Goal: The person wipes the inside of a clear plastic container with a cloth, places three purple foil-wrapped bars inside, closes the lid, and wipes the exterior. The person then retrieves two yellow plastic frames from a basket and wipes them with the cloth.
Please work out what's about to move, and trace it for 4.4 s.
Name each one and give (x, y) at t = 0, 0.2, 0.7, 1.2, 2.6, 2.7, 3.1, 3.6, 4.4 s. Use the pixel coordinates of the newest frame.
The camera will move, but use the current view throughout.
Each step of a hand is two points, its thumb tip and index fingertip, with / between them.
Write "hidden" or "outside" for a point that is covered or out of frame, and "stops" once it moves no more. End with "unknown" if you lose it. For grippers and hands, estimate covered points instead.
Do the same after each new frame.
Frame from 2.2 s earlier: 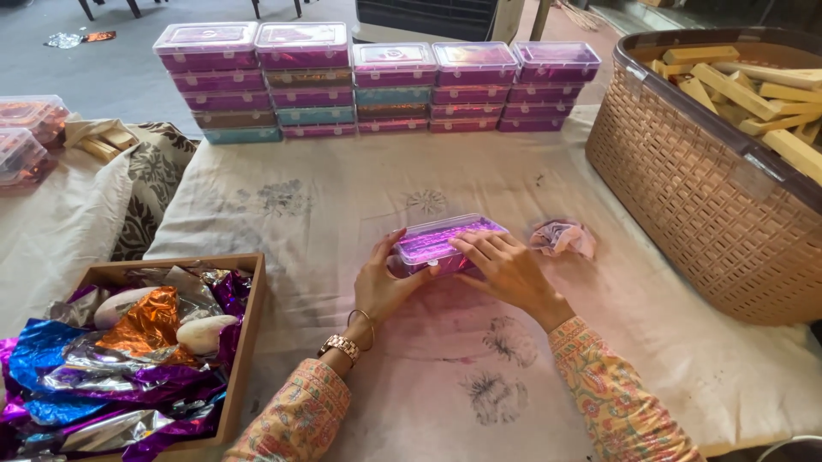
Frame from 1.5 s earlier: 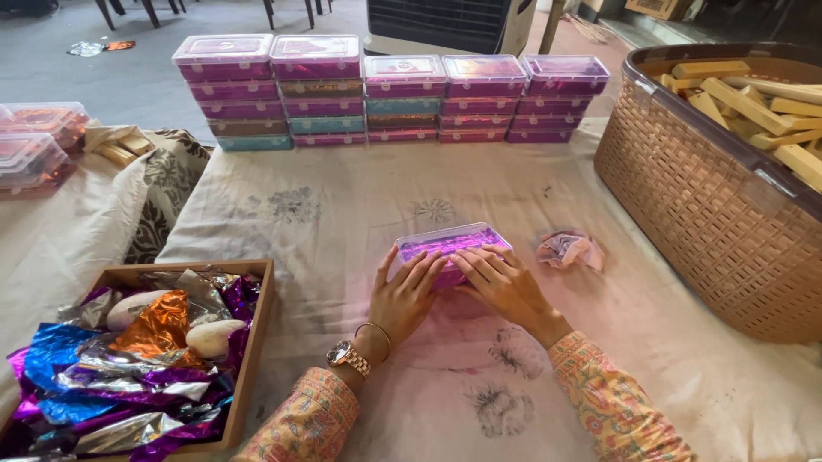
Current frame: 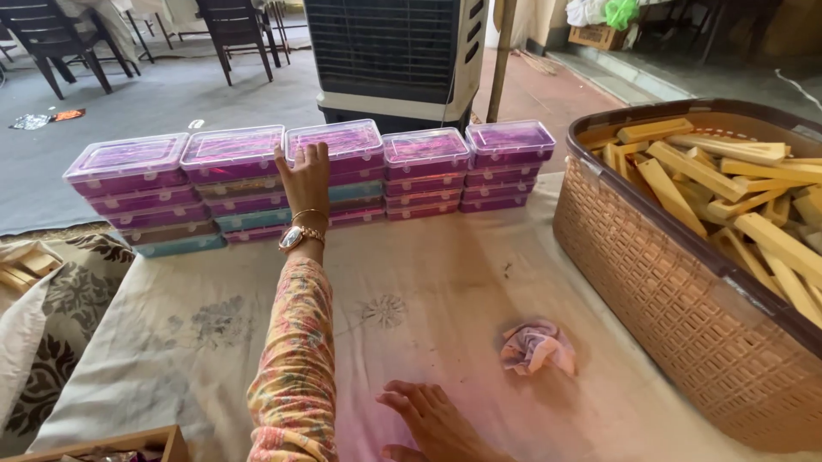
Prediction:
pink wiping cloth: (537, 348) (537, 348) (537, 348) (537, 348) outside outside outside outside outside
left hand: (314, 167)/(317, 147) (363, 185)/(346, 139) (371, 195)/(357, 143) (426, 295)/(399, 255) outside outside outside/(513, 461) outside outside
right hand: (384, 452)/(384, 398) (385, 451)/(384, 397) (386, 454)/(384, 402) (389, 456)/(392, 414) (715, 267)/(705, 254) (723, 220)/(720, 192) (728, 267)/(690, 226) (748, 269)/(744, 258) (804, 267)/(819, 244)

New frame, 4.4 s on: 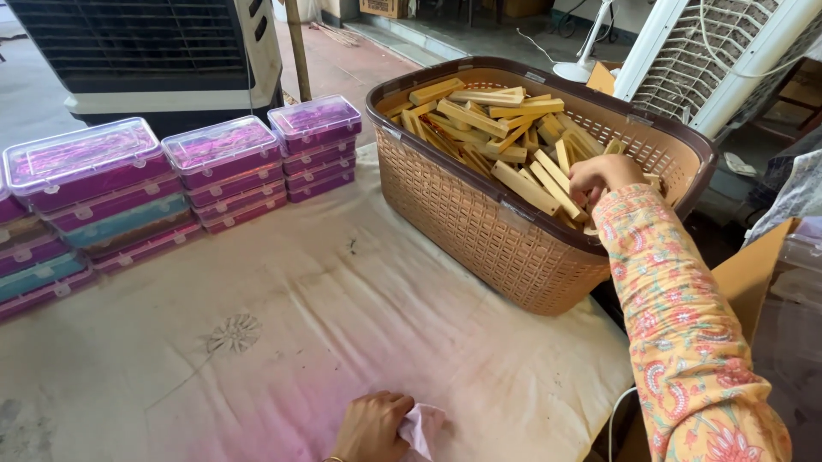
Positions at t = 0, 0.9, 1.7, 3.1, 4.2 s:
pink wiping cloth: (421, 429) (427, 425) (426, 435) (330, 405) (342, 364)
yellow slotted plastic frame: hidden (538, 116) (565, 137) (243, 440) (309, 422)
yellow slotted plastic frame: hidden (543, 87) (579, 106) (229, 400) (229, 400)
left hand: (400, 435)/(401, 419) (412, 431)/(407, 419) (411, 447)/(410, 431) (320, 447)/(273, 394) (299, 451)/(281, 430)
right hand: (560, 177)/(566, 158) (562, 125)/(566, 115) (580, 137)/(589, 128) (329, 425)/(314, 383) (337, 396)/(328, 367)

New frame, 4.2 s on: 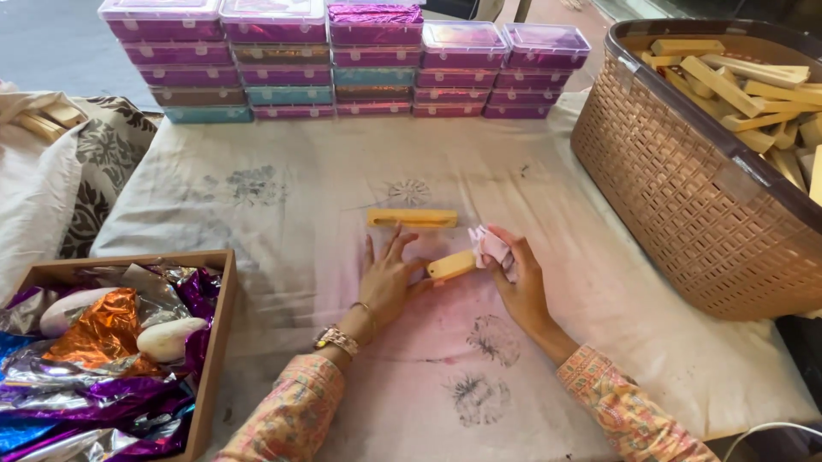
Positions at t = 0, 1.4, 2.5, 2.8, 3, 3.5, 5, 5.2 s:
pink wiping cloth: (489, 246) (451, 273) (464, 256) (469, 256) (449, 270) (447, 270) (490, 241) (444, 272)
yellow slotted plastic frame: (460, 263) (477, 251) (473, 254) (473, 255) (476, 253) (477, 250) (469, 256) (476, 251)
right hand: (487, 258)/(491, 231) (458, 290)/(451, 276) (472, 273)/(458, 258) (475, 274)/(463, 256) (464, 282)/(448, 266) (457, 286)/(445, 271) (487, 257)/(478, 241) (457, 287)/(441, 273)

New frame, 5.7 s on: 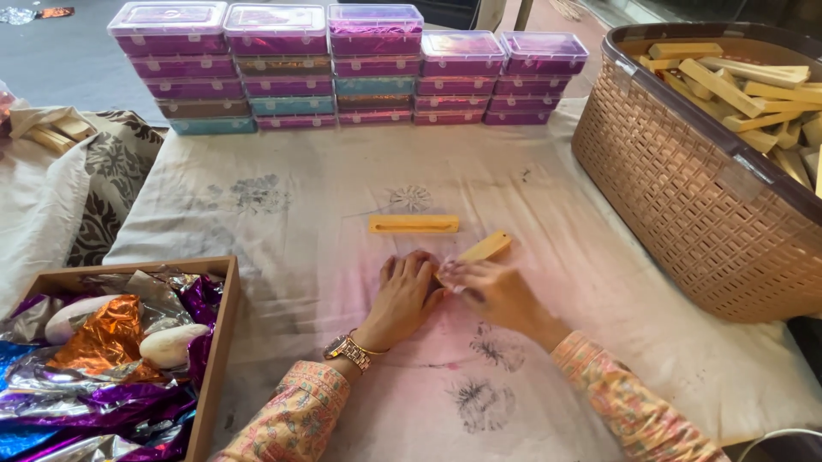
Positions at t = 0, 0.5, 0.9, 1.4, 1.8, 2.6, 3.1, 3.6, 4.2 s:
pink wiping cloth: (450, 273) (478, 252) (489, 239) (479, 246) (448, 274) (446, 266) (462, 258) (494, 242) (495, 237)
right hand: (465, 288)/(453, 275) (480, 269)/(470, 255) (490, 252)/(482, 239) (483, 261)/(474, 251) (463, 288)/(447, 274) (463, 283)/(443, 269) (469, 273)/(458, 258) (496, 256)/(487, 240) (496, 250)/(489, 238)

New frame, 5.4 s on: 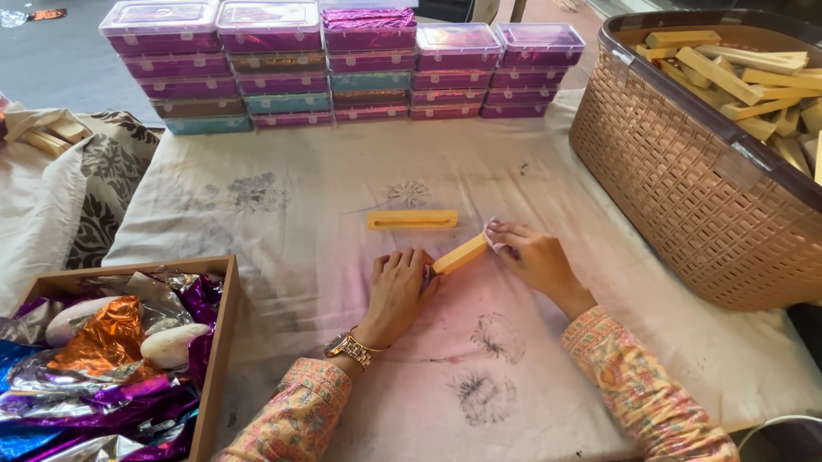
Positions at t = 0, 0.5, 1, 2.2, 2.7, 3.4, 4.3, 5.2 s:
pink wiping cloth: (495, 234) (471, 245) (443, 266) (443, 267) (455, 254) (480, 241) (479, 256) (456, 262)
right hand: (493, 246)/(487, 233) (476, 260)/(465, 249) (458, 280)/(441, 267) (458, 282)/(438, 267) (469, 273)/(456, 259) (482, 252)/(473, 238) (478, 264)/(476, 257) (470, 275)/(451, 262)

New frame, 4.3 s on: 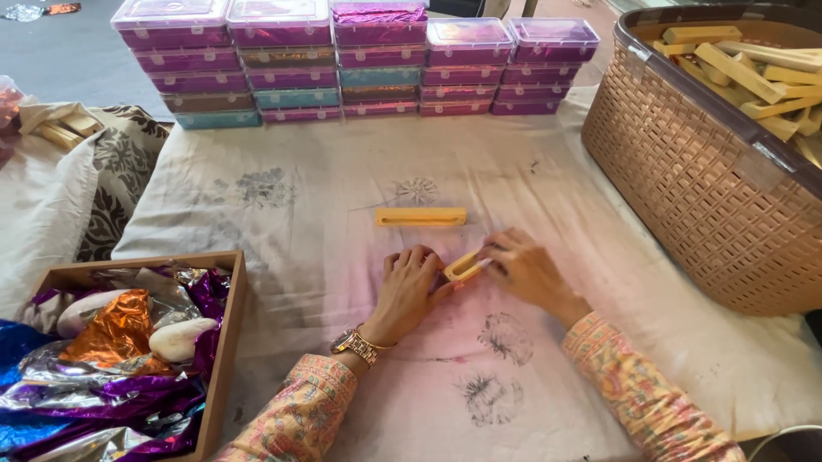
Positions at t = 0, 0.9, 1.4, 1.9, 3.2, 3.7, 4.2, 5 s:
pink wiping cloth: (488, 257) (464, 262) (491, 248) (503, 241) (461, 262) (504, 236) (504, 232) (462, 257)
right hand: (487, 265)/(484, 258) (478, 276)/(460, 262) (493, 265)/(484, 258) (503, 256)/(497, 249) (477, 277)/(458, 267) (507, 249)/(496, 240) (507, 248)/(500, 237) (475, 273)/(462, 263)

